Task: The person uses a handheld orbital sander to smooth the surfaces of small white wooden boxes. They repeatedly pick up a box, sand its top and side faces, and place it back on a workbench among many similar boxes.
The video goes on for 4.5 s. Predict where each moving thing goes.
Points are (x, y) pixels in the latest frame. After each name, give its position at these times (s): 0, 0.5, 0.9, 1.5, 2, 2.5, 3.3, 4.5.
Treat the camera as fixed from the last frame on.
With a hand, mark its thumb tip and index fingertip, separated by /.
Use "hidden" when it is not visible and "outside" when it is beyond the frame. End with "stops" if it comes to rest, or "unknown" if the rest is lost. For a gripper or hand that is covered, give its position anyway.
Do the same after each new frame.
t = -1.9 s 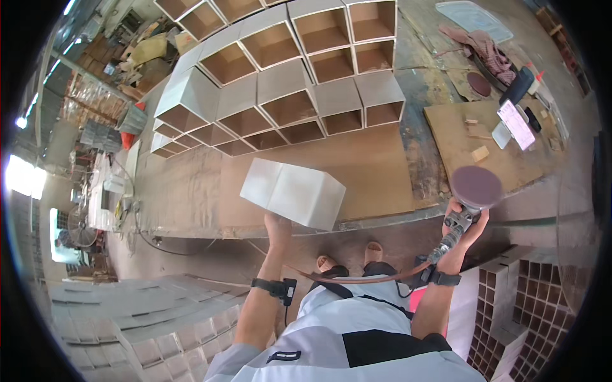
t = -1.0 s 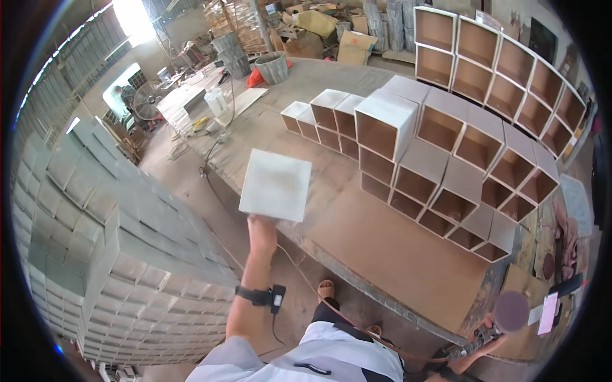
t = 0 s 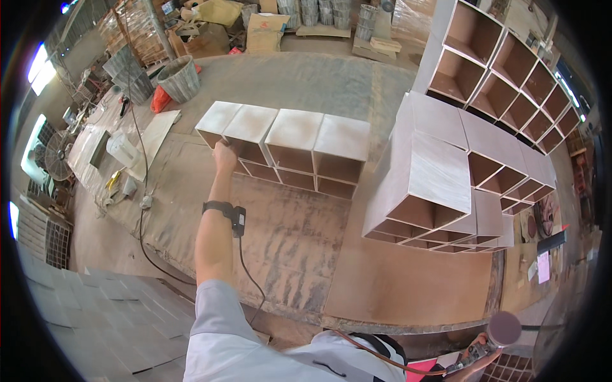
handheld orbital sander: (498, 335) (493, 339) (491, 331) (504, 311) (509, 319) (511, 318) (451, 320) (473, 312)
pair of white wooden boxes: (534, 179) (534, 179) (534, 179) (534, 179) (523, 171) (530, 242) (448, 301) (444, 306)
left hand: (238, 139)/(234, 140) (235, 143)/(232, 142) (228, 165)/(221, 156) (498, 233)/(503, 213) (529, 182)/(508, 175) (513, 258)/(510, 246) (442, 317)/(445, 306) (441, 317)/(443, 302)
right hand: (502, 343)/(497, 333) (498, 342)/(493, 332) (500, 338)/(497, 328) (511, 317)/(505, 312) (517, 324)/(513, 316) (519, 321)/(513, 315) (454, 326)/(456, 307) (474, 311)/(480, 296)

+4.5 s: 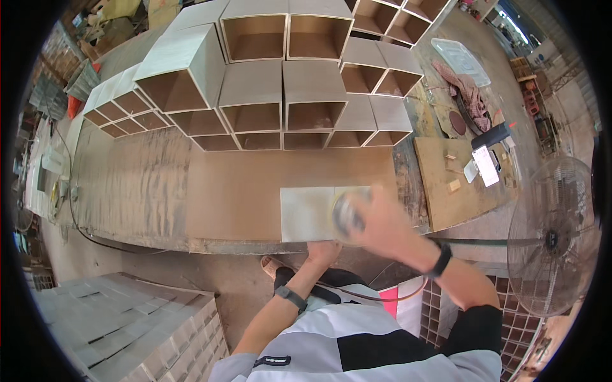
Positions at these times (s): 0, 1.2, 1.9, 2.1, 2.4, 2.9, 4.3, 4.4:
handheld orbital sander: (352, 215) (351, 218) (429, 208) (424, 201) (409, 185) (281, 199) (321, 191) (321, 195)
pair of white wooden boxes: (327, 214) (326, 211) (326, 198) (303, 199) (292, 210) (293, 204) (298, 207) (299, 207)
left hand: (340, 231)/(335, 212) (336, 231)/(331, 214) (320, 225)/(322, 215) (287, 210)/(298, 201) (279, 225)/(303, 225) (302, 225)/(298, 210) (305, 230)/(301, 216) (304, 229)/(300, 215)
right hand: (355, 214)/(354, 191) (355, 216)/(355, 194) (429, 211)/(444, 191) (427, 205)/(440, 181) (412, 192)/(424, 157) (289, 209)/(281, 175) (312, 223)/(310, 197) (317, 219)/(317, 193)

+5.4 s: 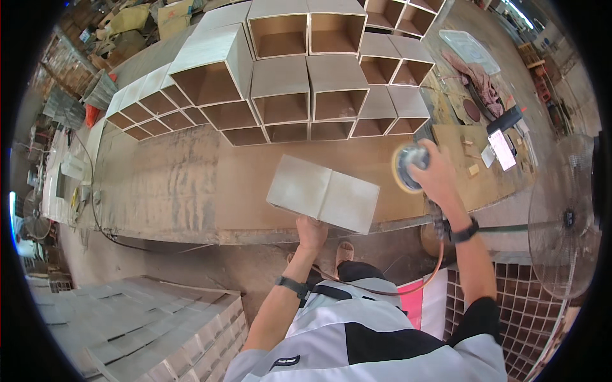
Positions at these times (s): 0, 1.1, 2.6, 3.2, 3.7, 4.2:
handheld orbital sander: (412, 167) (443, 204) (464, 203) (457, 171) (315, 187) (298, 202)
pair of white wooden boxes: (323, 194) (319, 182) (324, 190) (332, 189) (337, 186) (342, 189)
left hand: (322, 215)/(324, 205) (329, 209)/(320, 204) (378, 214)/(375, 210) (348, 223)/(323, 208) (349, 208)/(344, 194) (357, 212)/(348, 195)
right hand: (414, 166)/(423, 143) (457, 206)/(446, 198) (475, 206)/(466, 198) (475, 165)/(463, 155) (326, 192)/(310, 162) (307, 192)/(293, 168)

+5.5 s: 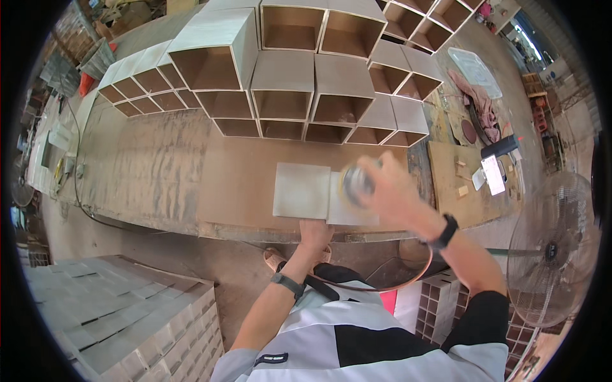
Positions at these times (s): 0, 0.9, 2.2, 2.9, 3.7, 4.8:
handheld orbital sander: (358, 185) (437, 226) (327, 164) (269, 175) (294, 153) (347, 181)
pair of white wooden boxes: (327, 195) (313, 192) (311, 189) (313, 200) stops
left hand: (334, 218)/(330, 200) (318, 215)/(314, 208) (322, 211)/(316, 197) (322, 212)/(320, 202) (315, 214)/(316, 201) (313, 216)/(314, 203)
right hand: (360, 202)/(356, 176) (455, 229)/(449, 222) (338, 173)/(340, 134) (276, 174)/(270, 150) (300, 156)/(299, 129) (341, 213)/(342, 190)

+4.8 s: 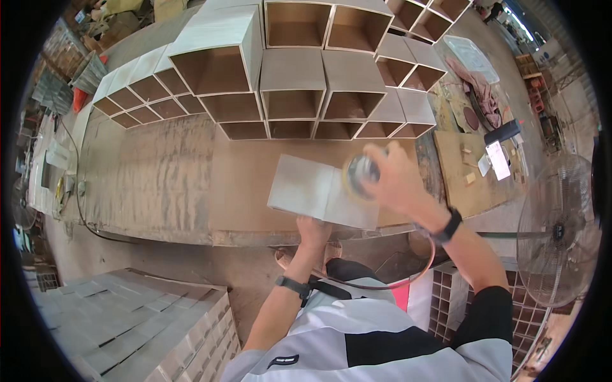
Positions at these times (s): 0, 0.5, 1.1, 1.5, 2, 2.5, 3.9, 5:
handheld orbital sander: (362, 177) (433, 151) (445, 173) (430, 190) (433, 215) (430, 212) (461, 165) (318, 217)
pair of white wooden boxes: (325, 193) (315, 190) (200, 195) (129, 56) (152, 43) (143, 44) stops
pair of white wooden boxes: (322, 86) (322, 86) (322, 86) (322, 86) (322, 86) (322, 86) (339, 198) (345, 197)
left hand: (326, 214)/(326, 201) (317, 216)/(316, 207) (213, 214)/(212, 208) (141, 67)/(137, 74) (163, 49)/(160, 60) (141, 66)/(132, 68) (344, 219)/(341, 207) (359, 211)/(345, 193)
right hand: (358, 210)/(358, 187) (438, 156)/(448, 137) (456, 180)/(443, 170) (440, 199)/(425, 184) (444, 225)/(431, 210) (444, 224)/(431, 210) (469, 164)/(463, 136) (330, 212)/(324, 188)

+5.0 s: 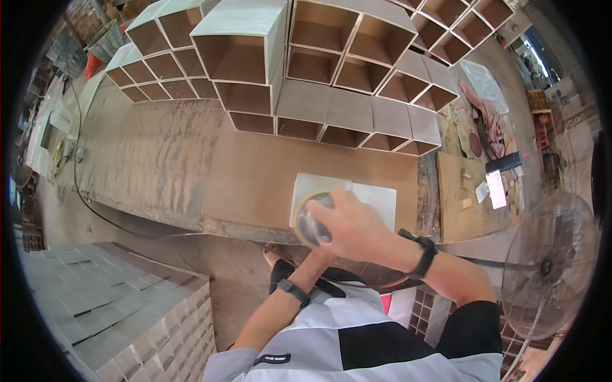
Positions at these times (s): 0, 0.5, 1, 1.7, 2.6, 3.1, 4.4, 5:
handheld orbital sander: (317, 220) (380, 205) (380, 189) (448, 223) (425, 190) (299, 192) (360, 202) (346, 237)
pair of white wooden boxes: (344, 205) (343, 207) (342, 206) (340, 205) (335, 199) (339, 199) (329, 199) (332, 197)
left hand: (355, 221)/(345, 201) (347, 224)/(344, 209) (341, 229)/(342, 213) (336, 227)/(333, 220) (321, 227)/(309, 217) (332, 219)/(329, 202) (323, 226)/(325, 213) (321, 219)/(324, 207)
right hand: (329, 217)/(327, 192) (382, 217)/(384, 188) (377, 207)/(381, 189) (454, 222)/(462, 214) (430, 199)/(442, 163) (309, 192)/(308, 166) (360, 219)/(364, 195) (352, 240)/(352, 216)

